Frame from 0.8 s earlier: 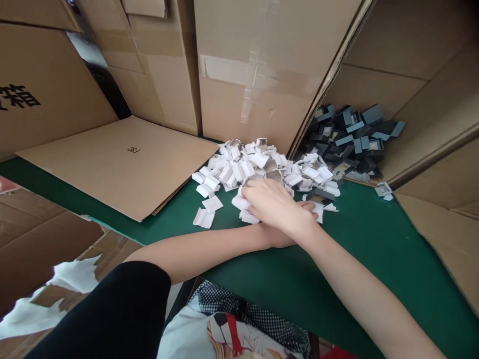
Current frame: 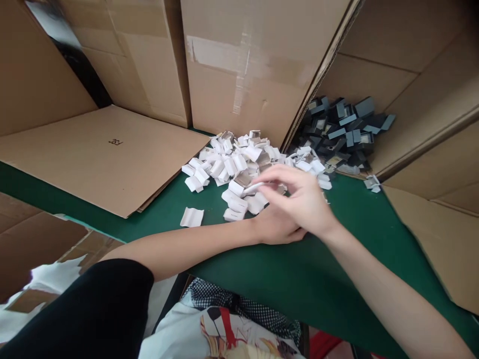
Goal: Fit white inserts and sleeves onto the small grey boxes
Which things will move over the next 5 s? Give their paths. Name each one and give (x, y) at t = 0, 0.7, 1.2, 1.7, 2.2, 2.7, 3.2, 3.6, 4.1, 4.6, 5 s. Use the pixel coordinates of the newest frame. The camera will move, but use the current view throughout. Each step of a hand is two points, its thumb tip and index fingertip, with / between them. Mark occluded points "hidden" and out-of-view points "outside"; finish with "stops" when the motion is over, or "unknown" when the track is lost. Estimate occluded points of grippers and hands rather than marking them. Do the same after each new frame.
small grey hinged box: hidden (312, 220) (309, 216) (308, 215) (309, 214) (309, 216) (309, 215) (309, 215) (300, 215) stops
white printed square insert: (253, 188) (322, 198) (315, 200) (311, 196) (311, 201) (308, 202) (307, 204) (304, 200) (300, 205) stops
right hand: (263, 187)/(254, 185) (327, 200)/(323, 190) (320, 196)/(315, 195) (314, 194)/(312, 195) (320, 198)/(309, 192) (317, 202)/(303, 192) (312, 202)/(309, 200) (308, 201)/(311, 195) (305, 214)/(302, 209) (301, 207)/(298, 202) (301, 203)/(298, 203)

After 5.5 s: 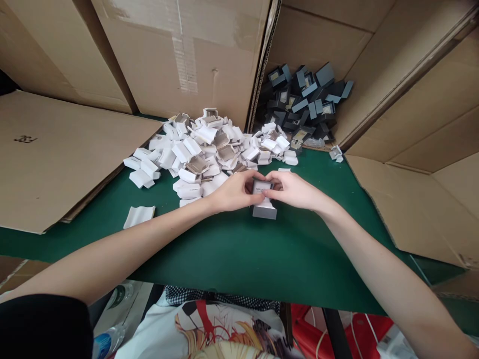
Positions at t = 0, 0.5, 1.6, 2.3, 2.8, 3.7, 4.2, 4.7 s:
small grey hinged box: (263, 202) (264, 201) (258, 182) (270, 168) (274, 155) (269, 171) (265, 179) (274, 183)
white printed square insert: (261, 187) (260, 187) (259, 173) hidden hidden hidden hidden hidden
left hand: (264, 198)/(266, 183) (258, 196)/(262, 183) (258, 172)/(255, 158) (256, 164)/(265, 154) (266, 186)/(266, 169) (259, 167)/(259, 161) (264, 182)/(271, 176) (265, 193)/(277, 185)
right hand: (264, 192)/(263, 186) (263, 195)/(263, 180) (263, 208)/(259, 158) (275, 184)/(268, 156) (294, 155)/(282, 142) (265, 185)/(277, 155) (267, 193)/(265, 163) (291, 202)/(275, 165)

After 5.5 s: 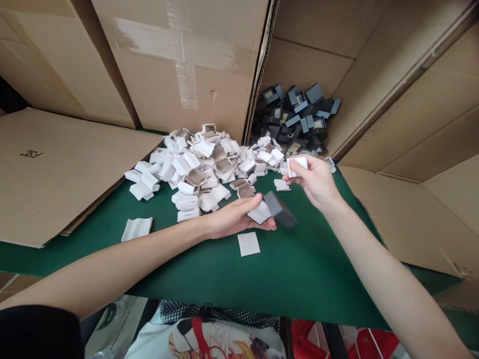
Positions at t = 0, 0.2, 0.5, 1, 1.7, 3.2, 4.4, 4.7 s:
small grey hinged box: (272, 209) (257, 192) (250, 184) (256, 192) (257, 197) (255, 201) (243, 190) (239, 186)
left hand: (261, 194)/(275, 213) (249, 181)/(269, 199) (241, 176)/(263, 194) (255, 184)/(263, 195) (263, 196)/(262, 196) (258, 194)/(262, 194) (242, 185)/(250, 189) (239, 182)/(245, 183)
right hand: (285, 164)/(286, 164) (287, 169)/(293, 157) (274, 207)/(268, 198) (274, 196)/(275, 197) (262, 191)/(261, 194) (258, 190)/(262, 195) (257, 239)/(254, 230) (255, 254)/(255, 245)

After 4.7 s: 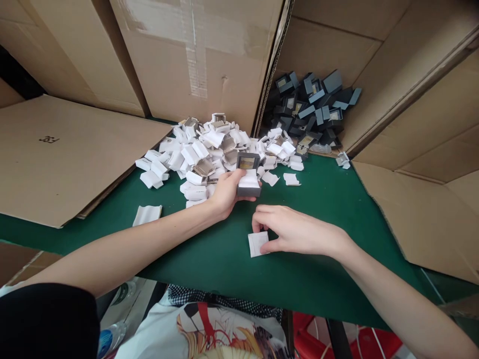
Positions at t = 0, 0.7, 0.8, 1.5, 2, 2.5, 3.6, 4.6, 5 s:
small grey hinged box: (248, 177) (255, 190) (255, 191) (265, 195) (269, 191) (272, 192) (271, 194) (267, 190) (260, 191)
white printed square insert: (259, 243) (278, 174) (277, 176) (269, 184) (270, 179) (269, 179) (268, 181) (264, 179) (262, 178)
left hand: (248, 173)/(254, 175) (259, 185)/(261, 184) (260, 187)/(261, 185) (266, 194)/(271, 189) (268, 190)/(273, 185) (269, 191)/(272, 187) (268, 190)/(276, 186) (270, 192)/(272, 168) (259, 170)/(273, 171)
right hand: (262, 246)/(262, 237) (286, 182)/(277, 170) (281, 180)/(275, 171) (275, 180)/(266, 177) (277, 177)/(277, 174) (275, 178)/(273, 179) (273, 184)/(283, 181) (262, 212)/(263, 165) (267, 195)/(261, 182)

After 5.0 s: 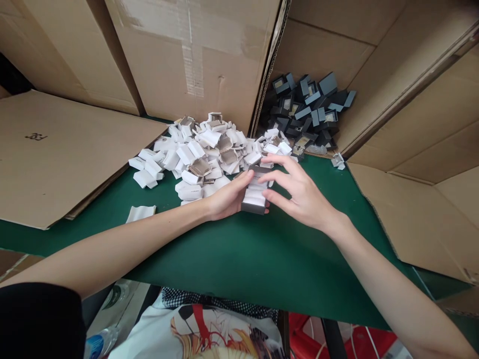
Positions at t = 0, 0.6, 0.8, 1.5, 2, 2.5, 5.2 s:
small grey hinged box: (256, 191) (254, 192) (254, 193) (262, 186) (265, 183) (274, 180) (439, 183)
left hand: (255, 170)/(269, 172) (254, 171)/(265, 170) (258, 173)/(268, 171) (249, 163)/(273, 174) (254, 165)/(272, 170) (248, 163)/(273, 175) (275, 211)/(279, 215)
right hand: (263, 196)/(257, 183) (269, 191)/(247, 191) (266, 194)/(243, 190) (258, 208)/(264, 163) (260, 211)/(262, 154) (270, 190)/(269, 162) unknown

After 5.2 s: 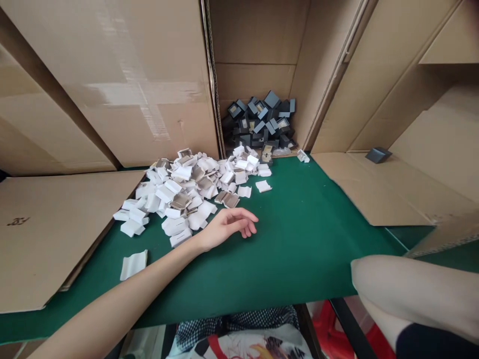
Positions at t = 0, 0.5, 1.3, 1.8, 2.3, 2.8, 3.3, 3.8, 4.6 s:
white ridged insert: (244, 191) (244, 191) (244, 190) (260, 202) (260, 202) (260, 202) (263, 202) (254, 218) (242, 222)
open grey hinged box with brown interior: (267, 154) (267, 154) (267, 154) (267, 154) (275, 161) (266, 177) (277, 172) (261, 190) (259, 198)
left hand: (252, 222)/(258, 223) (252, 220)/(257, 222) (226, 204)/(227, 192) (233, 210)/(234, 202) (233, 210)/(243, 201) (238, 211)/(241, 201) (254, 232)/(265, 209) (253, 224)/(259, 219) (240, 207)/(257, 203)

